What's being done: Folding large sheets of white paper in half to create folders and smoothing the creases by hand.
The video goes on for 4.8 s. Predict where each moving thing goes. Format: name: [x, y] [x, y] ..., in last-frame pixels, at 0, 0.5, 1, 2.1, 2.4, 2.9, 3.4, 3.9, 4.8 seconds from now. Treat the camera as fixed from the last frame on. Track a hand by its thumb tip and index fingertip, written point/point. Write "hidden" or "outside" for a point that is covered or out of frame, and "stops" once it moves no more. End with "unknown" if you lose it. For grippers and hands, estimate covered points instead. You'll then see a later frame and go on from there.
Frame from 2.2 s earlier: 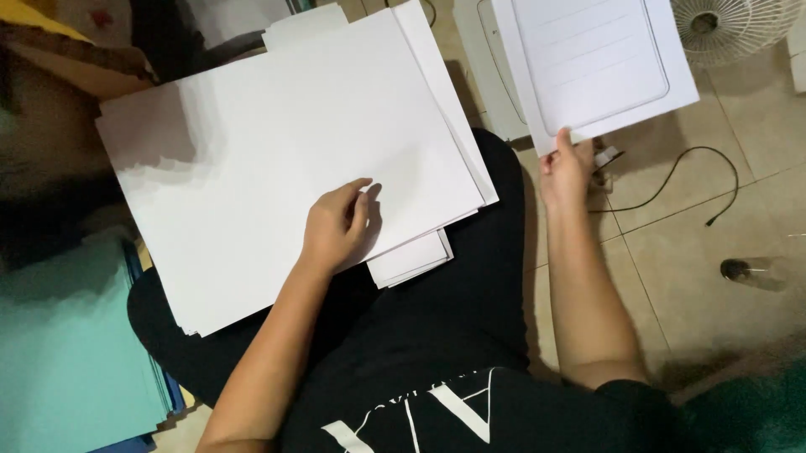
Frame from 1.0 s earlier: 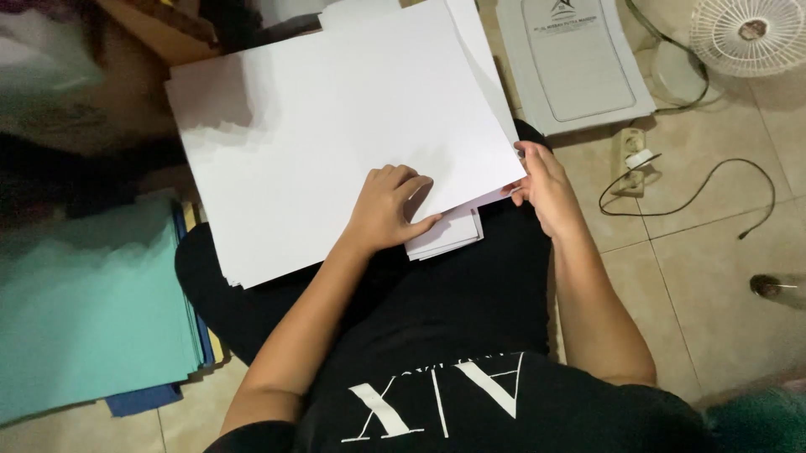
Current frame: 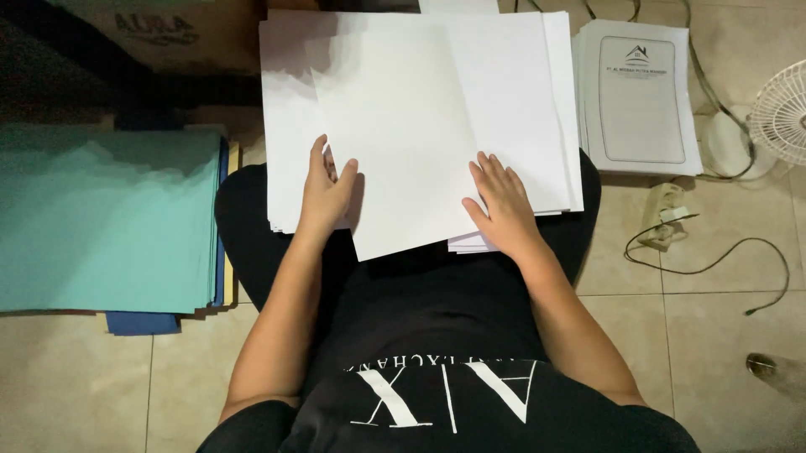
white folder sheet with yellow emblem: [403, 132] [412, 114] [401, 128] [402, 125] [401, 121] [405, 122] [407, 124] [408, 118] [400, 122]
left hand: [356, 161]/[323, 137] [446, 95]/[441, 61] [427, 101]/[417, 65] [423, 93]/[411, 61] [422, 94]/[413, 60] [419, 94]/[412, 59] [419, 98]/[413, 63] [428, 100]/[413, 58] [458, 100]/[445, 57]
right hand: [466, 197]/[472, 164] [464, 189]/[473, 149] [436, 106]/[441, 73] [431, 89]/[437, 56] [467, 198]/[476, 160] [431, 73]/[435, 36] [449, 138]/[457, 104] [440, 101]/[448, 65] [467, 192]/[478, 153]

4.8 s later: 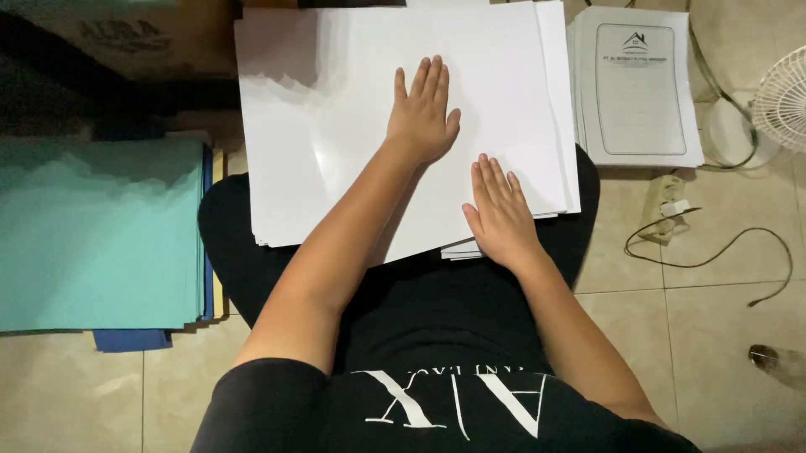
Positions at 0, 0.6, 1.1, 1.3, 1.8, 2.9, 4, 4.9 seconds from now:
left hand: [454, 111]/[440, 67] [419, 88]/[415, 54] [422, 70]/[402, 47] [426, 70]/[409, 58] [427, 81]/[416, 66] [423, 82]/[409, 66] [413, 90]/[408, 61] [433, 87]/[412, 63]
right hand: [467, 206]/[478, 165] [449, 152]/[470, 108] [414, 43]/[436, 5] [421, 67]/[440, 31] [473, 209]/[488, 167] [458, 195]/[473, 152] [451, 155]/[462, 116] [460, 173]/[471, 134]

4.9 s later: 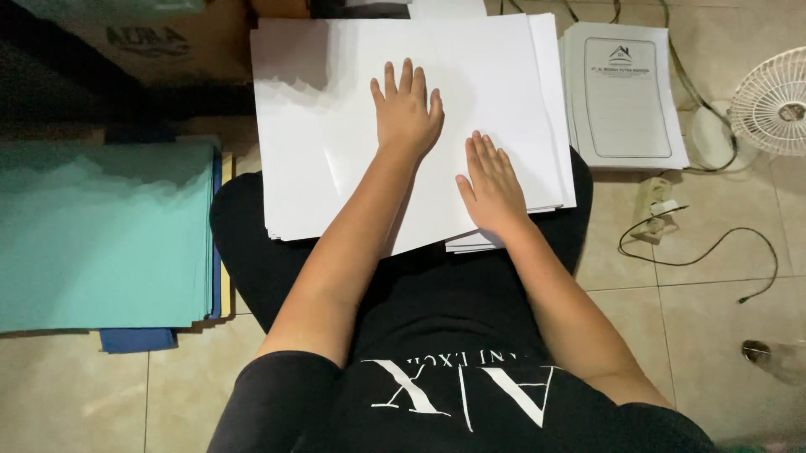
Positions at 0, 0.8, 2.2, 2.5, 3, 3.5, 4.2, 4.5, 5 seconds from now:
left hand: [436, 94]/[416, 71] [432, 81]/[424, 59] [451, 93]/[444, 58] [442, 62]/[428, 26] [417, 96]/[413, 63] [420, 93]/[416, 61] [419, 96]/[415, 62] [424, 85]/[412, 61] [447, 87]/[442, 61]
right hand: [462, 177]/[472, 140] [461, 179]/[471, 138] [469, 198]/[482, 158] [470, 212]/[484, 170] [444, 133]/[457, 95] [425, 62]/[439, 26] [444, 119]/[449, 80] [431, 73]/[441, 38] [461, 196]/[473, 158]

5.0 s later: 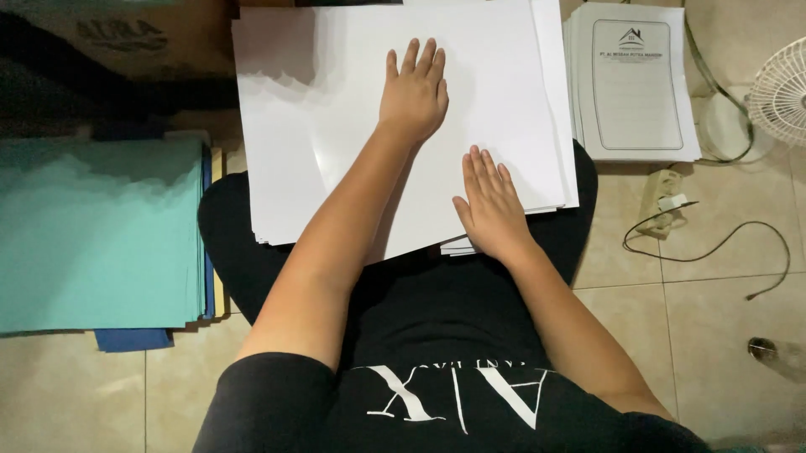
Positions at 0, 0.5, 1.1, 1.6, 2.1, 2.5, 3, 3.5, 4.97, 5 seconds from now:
white folder sheet with yellow emblem: [397, 132] [392, 128] [399, 128] [398, 128] [402, 126] [433, 65] [390, 135] [514, 91] [632, 89] [632, 89]
left hand: [443, 80]/[437, 52] [431, 63]/[419, 27] [416, 100]/[410, 63] [415, 97]/[410, 64] [414, 103]/[415, 73] [438, 159]/[436, 108] [412, 166]/[383, 179] [450, 115]/[466, 103] [448, 146]/[452, 140] [447, 145]/[450, 141]
right hand: [457, 197]/[470, 156] [457, 189]/[466, 148] [427, 66]/[430, 29] [446, 154]/[462, 115] [462, 198]/[488, 162] [527, 163]/[527, 130] [477, 219]/[471, 227] [567, 204]/[578, 174] [558, 167]/[567, 158] [546, 173]/[563, 159]

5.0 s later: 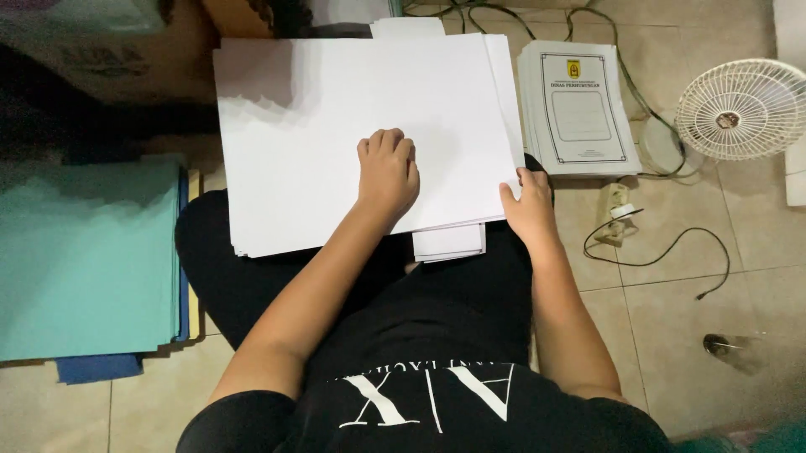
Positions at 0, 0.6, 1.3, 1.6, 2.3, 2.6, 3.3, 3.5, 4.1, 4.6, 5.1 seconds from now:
large white paper sheet: [368, 138] [354, 144] [359, 153] [327, 168] [321, 152] [318, 138] [312, 144] [311, 142] [322, 143] [323, 142] [336, 143]
left hand: [409, 162]/[412, 158] [387, 167]/[388, 157] [292, 194]/[281, 178] [269, 191]/[255, 177] [378, 115]/[370, 83] [360, 103]/[354, 74] [352, 105]/[349, 70] [360, 108]/[342, 71] [347, 107]/[342, 75] [347, 106]/[344, 74] [355, 95]/[346, 79]
right hand: [504, 186]/[519, 173] [487, 186]/[499, 174] [437, 180]/[433, 167] [446, 177]/[427, 166] [407, 207]/[395, 176] [393, 146]/[377, 119] [396, 169]/[394, 134] [367, 104]/[365, 69] [382, 157]/[386, 120] [385, 165]/[388, 128] [357, 88]/[366, 54]

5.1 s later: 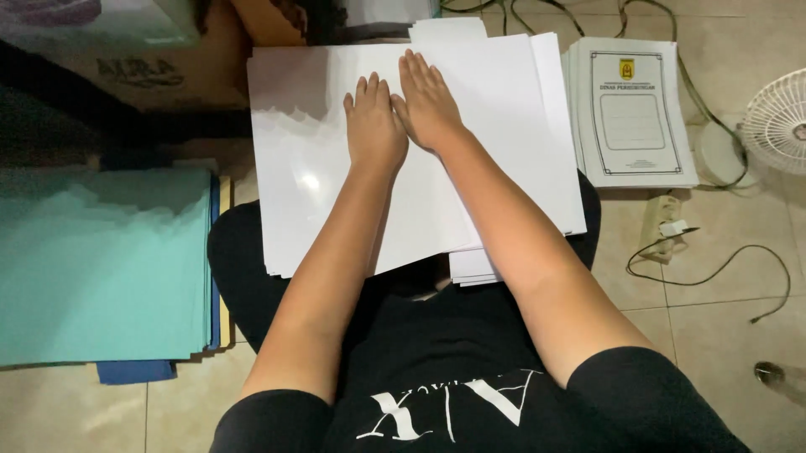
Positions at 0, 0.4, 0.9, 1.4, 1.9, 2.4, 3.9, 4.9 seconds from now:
left hand: [392, 103]/[383, 85] [410, 115]/[401, 81] [398, 102]/[386, 70] [374, 109]/[372, 73] [381, 104]/[371, 70] [378, 111]/[375, 78] [402, 76]/[391, 46] [376, 95]/[370, 68]
right hand: [394, 95]/[405, 59] [429, 218]/[441, 177] [434, 234]/[444, 191] [404, 147]/[418, 102] [392, 96]/[400, 57] [428, 204]/[440, 161] [441, 234]/[449, 191] [386, 85]/[390, 44]

